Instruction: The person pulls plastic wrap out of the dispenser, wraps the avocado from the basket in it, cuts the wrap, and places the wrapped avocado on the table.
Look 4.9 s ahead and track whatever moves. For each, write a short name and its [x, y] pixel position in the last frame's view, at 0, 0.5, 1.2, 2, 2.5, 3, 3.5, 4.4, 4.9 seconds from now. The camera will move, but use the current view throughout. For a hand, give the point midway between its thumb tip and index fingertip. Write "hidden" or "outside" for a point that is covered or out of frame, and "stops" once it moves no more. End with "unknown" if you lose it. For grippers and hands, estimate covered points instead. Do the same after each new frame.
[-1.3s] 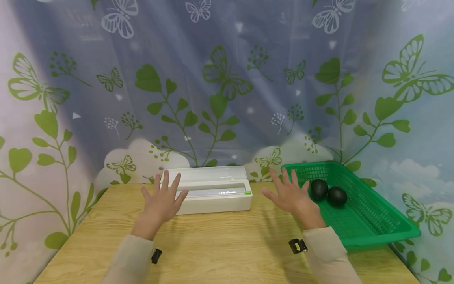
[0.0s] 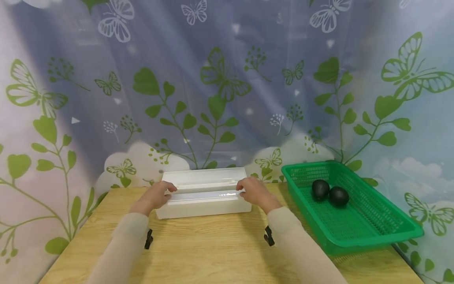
clear plastic wrap sheet: [204, 195] [205, 196] [203, 194] [204, 193] [204, 190] [204, 188] [203, 185] [202, 180] [202, 176]
left hand: [177, 191] [178, 193] [176, 188] [174, 186] [173, 181] [172, 176] [170, 172] [167, 164] [163, 157]
right hand: [238, 190] [239, 190] [236, 188] [239, 184] [239, 179] [239, 173] [240, 169] [241, 160] [240, 154]

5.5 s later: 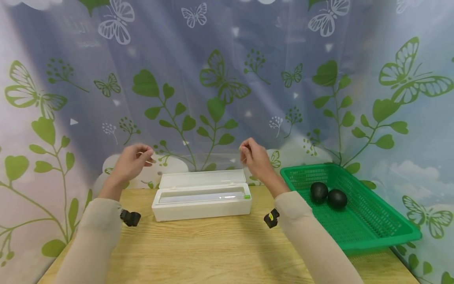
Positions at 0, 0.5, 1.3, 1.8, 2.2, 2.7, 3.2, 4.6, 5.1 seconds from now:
clear plastic wrap sheet: [199, 174] [198, 170] [196, 167] [196, 165] [195, 164] [195, 171] [196, 183] [201, 228] [202, 238]
left hand: [158, 151] [154, 146] [148, 139] [144, 136] [141, 135] [139, 148] [135, 169] [155, 246] [162, 261]
right hand: [239, 148] [240, 144] [241, 137] [242, 134] [243, 133] [246, 144] [247, 162] [244, 235] [244, 252]

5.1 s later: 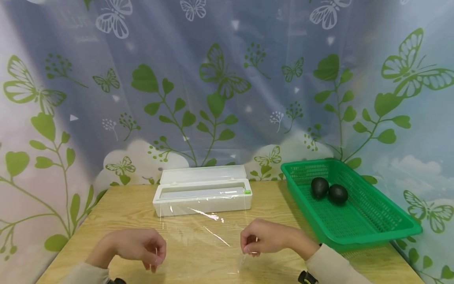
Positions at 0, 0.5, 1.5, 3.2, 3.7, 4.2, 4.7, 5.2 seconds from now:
clear plastic wrap sheet: [203, 234] [204, 241] [204, 242] stops
left hand: [163, 256] [166, 262] [165, 264] [159, 273] [156, 274] [155, 276] [163, 271] [172, 248]
right hand: [245, 247] [245, 256] [245, 256] [247, 263] [248, 264] [252, 270] [253, 276] [254, 257]

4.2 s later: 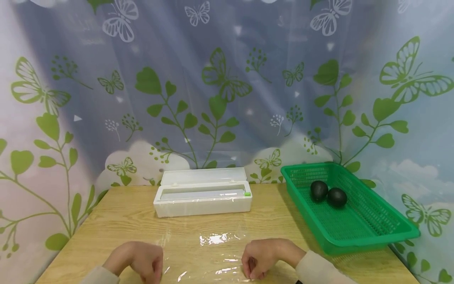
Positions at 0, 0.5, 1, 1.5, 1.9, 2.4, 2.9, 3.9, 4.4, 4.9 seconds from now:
left hand: [155, 276] [164, 271] [172, 248] [166, 206] [161, 190] [163, 192] stops
right hand: [251, 271] [252, 277] [253, 258] [266, 223] [272, 215] [283, 202] [298, 185] unknown

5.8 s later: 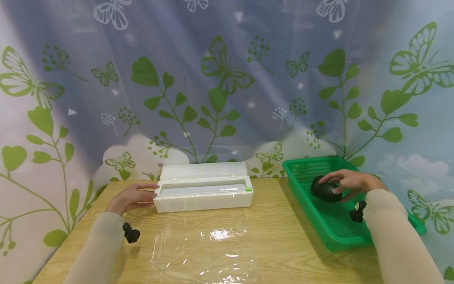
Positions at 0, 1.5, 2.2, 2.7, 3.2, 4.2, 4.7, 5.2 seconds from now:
dark avocado: [328, 192] [291, 180] [263, 194] [244, 205] [233, 212] [213, 231] [210, 235] [211, 238]
right hand: [321, 186] [288, 175] [261, 190] [245, 200] [234, 206] [216, 225] [213, 229] [215, 232]

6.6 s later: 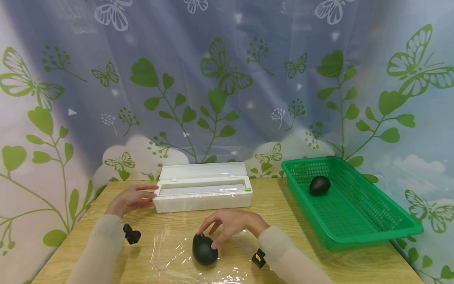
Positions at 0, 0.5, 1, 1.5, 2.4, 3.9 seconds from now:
right hand: [206, 236] [202, 238] [202, 242] [203, 242] [203, 242] [221, 230]

